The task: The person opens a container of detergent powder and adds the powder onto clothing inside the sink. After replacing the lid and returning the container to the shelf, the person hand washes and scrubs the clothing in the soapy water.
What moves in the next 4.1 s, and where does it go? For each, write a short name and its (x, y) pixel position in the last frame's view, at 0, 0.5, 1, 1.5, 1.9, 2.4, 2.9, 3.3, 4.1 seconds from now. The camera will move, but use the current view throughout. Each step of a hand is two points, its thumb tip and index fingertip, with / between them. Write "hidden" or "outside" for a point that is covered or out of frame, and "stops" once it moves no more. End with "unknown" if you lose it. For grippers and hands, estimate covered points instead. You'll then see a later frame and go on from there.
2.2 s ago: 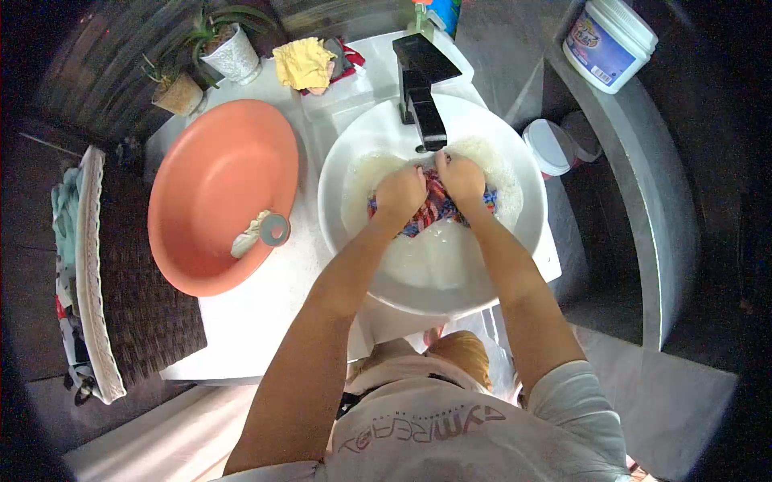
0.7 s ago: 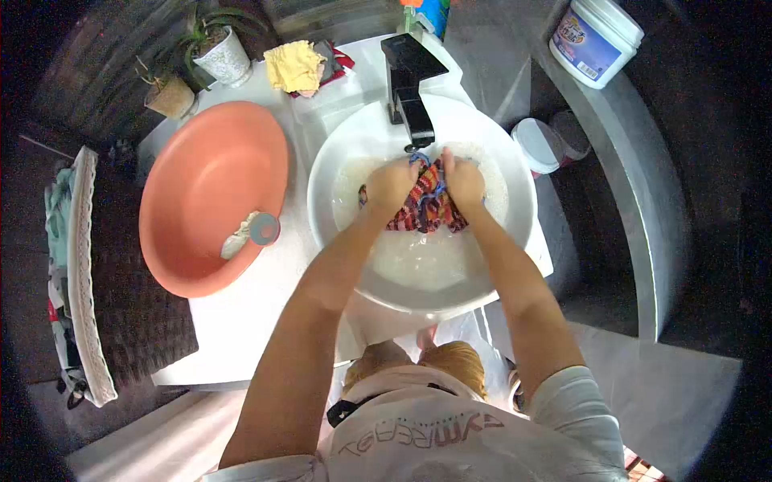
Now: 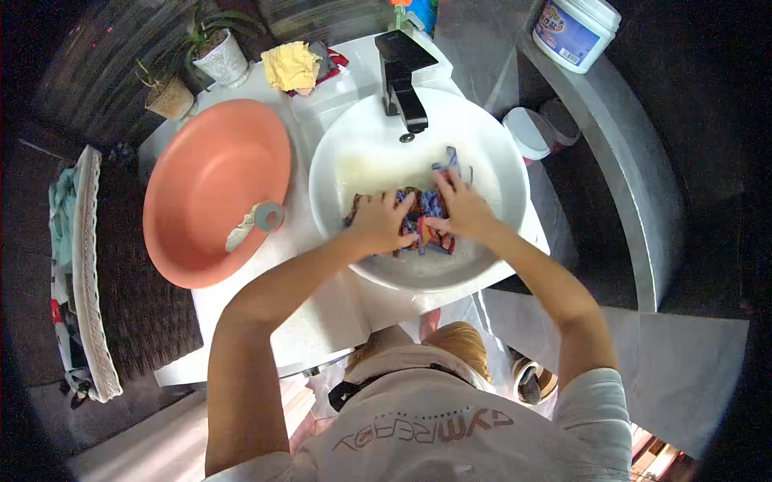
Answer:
multicolored striped garment: (420, 221) (422, 205) (423, 178) (430, 208) (427, 206) (426, 192) (425, 188) (414, 214) (425, 247)
left hand: (412, 235)/(409, 195) (418, 186)/(402, 189) (378, 150)/(380, 160) (401, 187)/(379, 193) (417, 201)/(412, 183) (417, 159)/(407, 165) (381, 140)/(388, 153) (407, 201)/(395, 187) (459, 225)/(456, 205)
right hand: (429, 222)/(439, 174) (426, 167)/(437, 168) (478, 136)/(467, 141) (472, 167)/(485, 180) (439, 202)/(442, 174) (427, 157)/(443, 161) (437, 157)/(447, 161) (440, 216)/(470, 176) (439, 185)/(426, 187)

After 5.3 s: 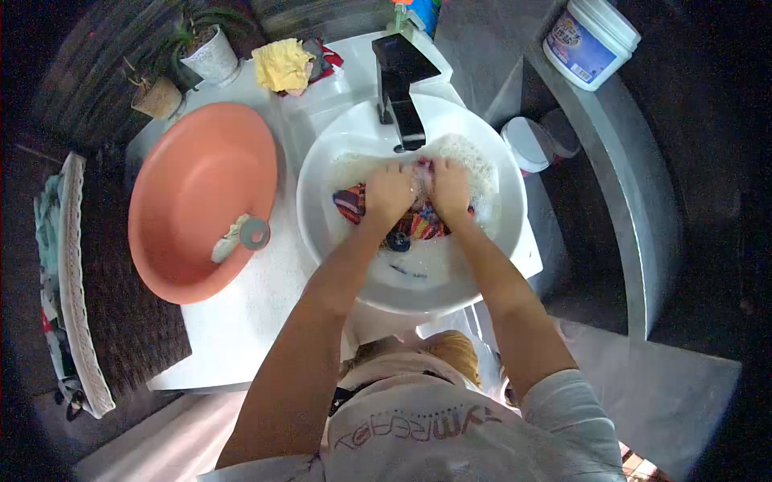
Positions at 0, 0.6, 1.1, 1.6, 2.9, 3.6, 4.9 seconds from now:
multicolored striped garment: (416, 214) (421, 261) (415, 228) (417, 232) (425, 250) (432, 251) (419, 245)
left hand: (411, 181)/(403, 173) (465, 210)/(453, 217) (399, 189)/(372, 172) (411, 193)/(411, 170) (429, 220)/(411, 208) (464, 178)/(458, 182) (482, 196)/(472, 204)
right hand: (424, 178)/(434, 161) (442, 195)/(430, 195) (449, 199)/(471, 180) (428, 191)/(442, 168) (454, 213)/(466, 196) (461, 191)/(446, 188) (465, 194)/(448, 193)

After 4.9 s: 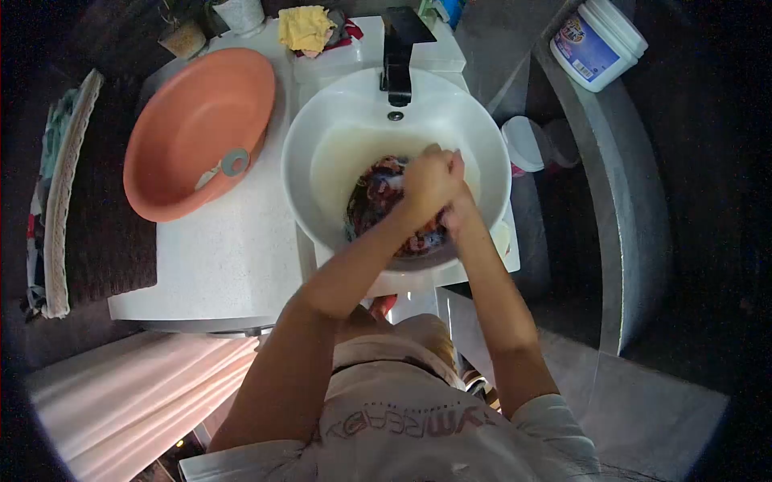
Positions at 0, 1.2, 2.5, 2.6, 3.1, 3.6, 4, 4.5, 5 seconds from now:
multicolored striped garment: (392, 207) (394, 195) (396, 186) (393, 186) (409, 199) (398, 216) (385, 215) (380, 204) (376, 179)
left hand: (463, 169)/(452, 176) (470, 206)/(466, 189) (416, 134)/(420, 136) (417, 129)/(424, 131) (402, 203)/(407, 158) (408, 190)/(421, 171) (409, 151)/(399, 168) (388, 129)/(391, 147) (365, 149)/(358, 146)
right hand: (447, 166)/(432, 163) (463, 167)/(444, 157) (450, 185)/(467, 167) (440, 185)/(462, 160) (484, 169)/(464, 158) (456, 158)/(428, 166) (410, 183)/(396, 181) (421, 187)/(439, 183) (448, 151)/(441, 155)

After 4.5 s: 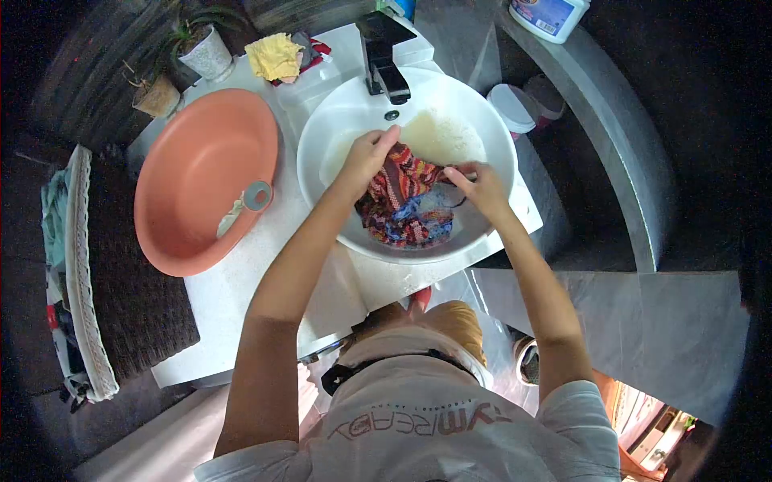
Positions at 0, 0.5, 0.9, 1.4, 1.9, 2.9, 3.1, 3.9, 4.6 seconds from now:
multicolored striped garment: (407, 199) (397, 176) (410, 192) (396, 191) (411, 192) (407, 198) (408, 198) (419, 194) (431, 186)
left hand: (395, 128)/(400, 143) (379, 152)/(369, 151) (405, 159)/(403, 145) (435, 136)/(426, 137) (407, 122)/(400, 129) (460, 138)/(453, 145) (455, 134)/(444, 141) (488, 150)/(477, 147) (435, 136)/(425, 131)
right hand: (440, 172)/(452, 165) (455, 133)/(449, 139) (417, 152)/(430, 131) (425, 132)/(410, 135) (438, 128)/(423, 139) (453, 149)/(438, 147) (448, 137)/(433, 146) (474, 142)/(453, 144) (474, 130)/(475, 150)

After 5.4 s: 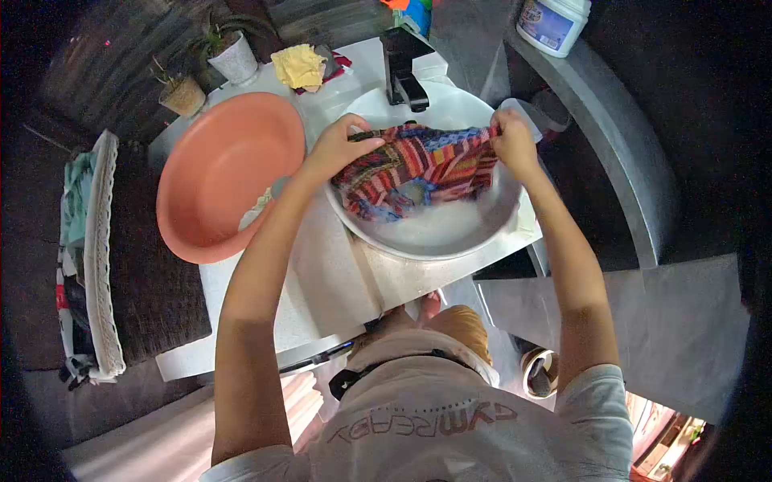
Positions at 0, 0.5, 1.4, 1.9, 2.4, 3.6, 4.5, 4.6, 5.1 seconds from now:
multicolored striped garment: (415, 166) (421, 173) (406, 208) (422, 186) (408, 198) (414, 194) (412, 208) (397, 202) (415, 195)
left hand: (378, 136)/(363, 136) (381, 144)/(386, 144) (441, 159)/(428, 171) (416, 153)/(398, 153) (449, 155)/(445, 138) (411, 153)/(388, 143) (426, 137)/(418, 146) (450, 146)/(440, 152) (412, 159)/(401, 151)
right hand: (494, 134)/(496, 127) (442, 190)/(453, 175) (430, 165)/(425, 172) (435, 149)/(449, 148) (434, 156)/(432, 154) (429, 155)/(439, 154) (426, 147)/(415, 153) (433, 154)/(417, 157) (422, 163)/(434, 154)

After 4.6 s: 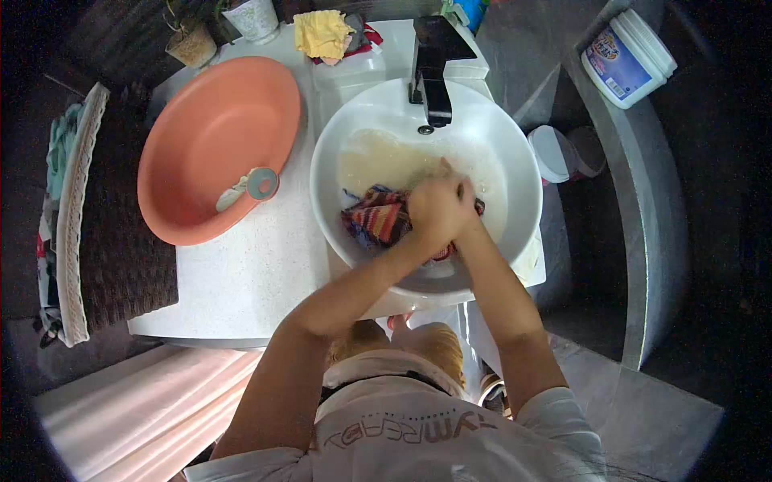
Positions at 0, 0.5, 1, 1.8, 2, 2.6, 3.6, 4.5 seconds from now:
multicolored striped garment: (388, 218) (412, 211) (421, 201) (398, 227) (388, 216) (407, 215) (418, 227) (416, 211)
left hand: (464, 175)/(451, 177) (419, 173)/(409, 158) (411, 153)/(421, 140) (454, 174)/(443, 179) (460, 183)/(448, 184) (449, 162)/(439, 175) (418, 167)/(428, 165) (415, 140)/(400, 148)
right hand: (445, 170)/(426, 169) (430, 177)/(446, 169) (460, 171)/(445, 169) (452, 176)/(436, 172) (456, 182)/(437, 177) (425, 208)/(453, 189) (457, 193)/(431, 191) (439, 165)/(445, 176)

